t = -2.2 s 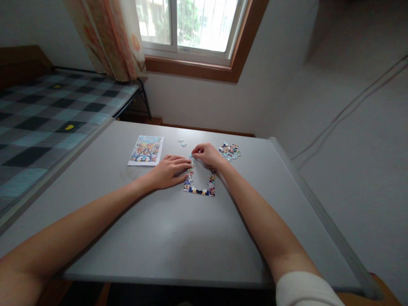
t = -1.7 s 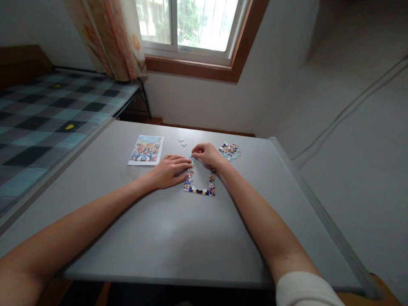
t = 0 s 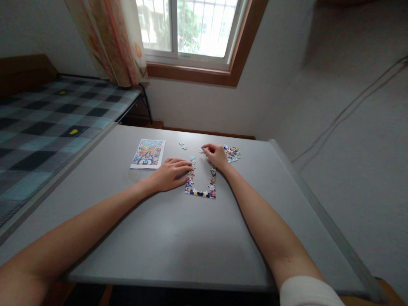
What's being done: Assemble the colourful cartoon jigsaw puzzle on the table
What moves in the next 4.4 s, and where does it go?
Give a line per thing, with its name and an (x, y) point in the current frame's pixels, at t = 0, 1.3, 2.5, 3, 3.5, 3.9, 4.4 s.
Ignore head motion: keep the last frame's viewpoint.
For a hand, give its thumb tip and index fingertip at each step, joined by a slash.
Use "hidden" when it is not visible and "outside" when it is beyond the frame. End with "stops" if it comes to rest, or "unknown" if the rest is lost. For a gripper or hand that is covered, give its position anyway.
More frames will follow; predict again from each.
light blue jigsaw edge piece: (184, 148) (184, 148) (184, 148) (184, 148) (195, 150) (206, 152) (216, 158)
right hand: (203, 149)/(201, 151) (207, 146)/(205, 147) (207, 146)/(205, 147) (188, 147)/(190, 148) unknown

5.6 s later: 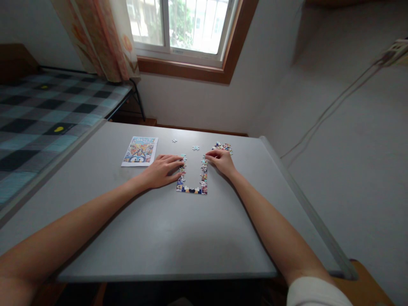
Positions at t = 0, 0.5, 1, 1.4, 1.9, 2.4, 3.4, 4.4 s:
right hand: (204, 156)/(206, 157) (205, 158)/(204, 159) (206, 157)/(205, 158) (212, 158)/(204, 155) (215, 157)/(207, 154) (213, 158)/(205, 159) (197, 150)/(195, 146) (194, 150)/(192, 149)

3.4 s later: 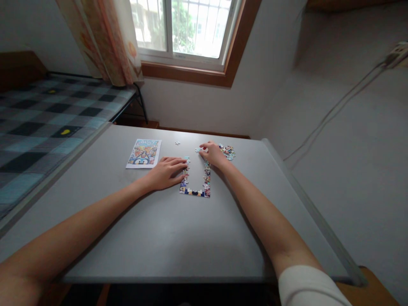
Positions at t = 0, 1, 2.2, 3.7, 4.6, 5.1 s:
right hand: (200, 152)/(198, 149) (197, 152)/(195, 152) (205, 151)/(200, 151) (204, 151)/(200, 152) (211, 150)/(204, 146) (208, 155)/(200, 148)

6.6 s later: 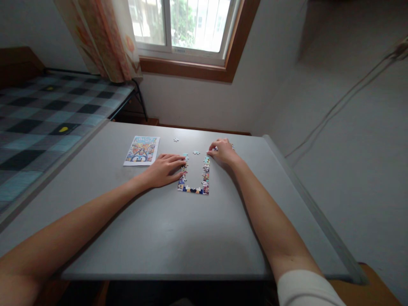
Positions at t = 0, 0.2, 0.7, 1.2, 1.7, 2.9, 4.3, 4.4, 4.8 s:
right hand: (208, 153)/(209, 152) (206, 153)/(207, 152) (202, 154)/(201, 155) (203, 155)/(201, 156) (205, 155)/(202, 156) (204, 155)/(203, 155) (194, 153)/(189, 153) stops

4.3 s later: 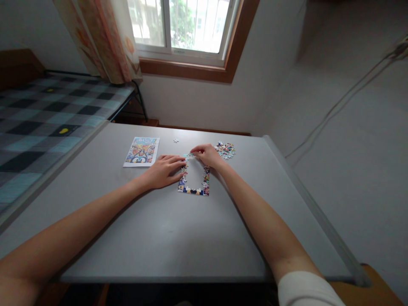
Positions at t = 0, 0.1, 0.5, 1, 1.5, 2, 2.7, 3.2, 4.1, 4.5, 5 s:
small pale jigsaw piece: (176, 140) (176, 140) (176, 140) (176, 140) (176, 140) (176, 140) (178, 144) (188, 151) (188, 150) (190, 150) (195, 156)
right hand: (194, 153)/(190, 154) (193, 154)/(189, 154) (192, 154)/(188, 154) (192, 154)/(187, 154) (200, 151)/(190, 153) (195, 154)/(187, 155) (184, 145)/(178, 145) (189, 150)/(192, 149) (188, 149)/(191, 148) (190, 149)/(190, 147) (195, 155)/(193, 155)

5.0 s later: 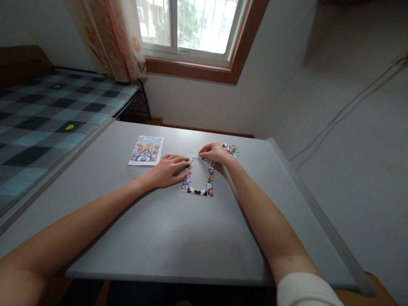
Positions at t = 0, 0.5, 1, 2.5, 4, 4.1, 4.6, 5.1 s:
right hand: (200, 156)/(198, 156) (199, 156)/(198, 157) (200, 156)/(198, 156) (207, 162)/(206, 160) (205, 158)/(205, 157) (206, 157)/(206, 156) (208, 157)/(206, 158) (207, 151)/(205, 151)

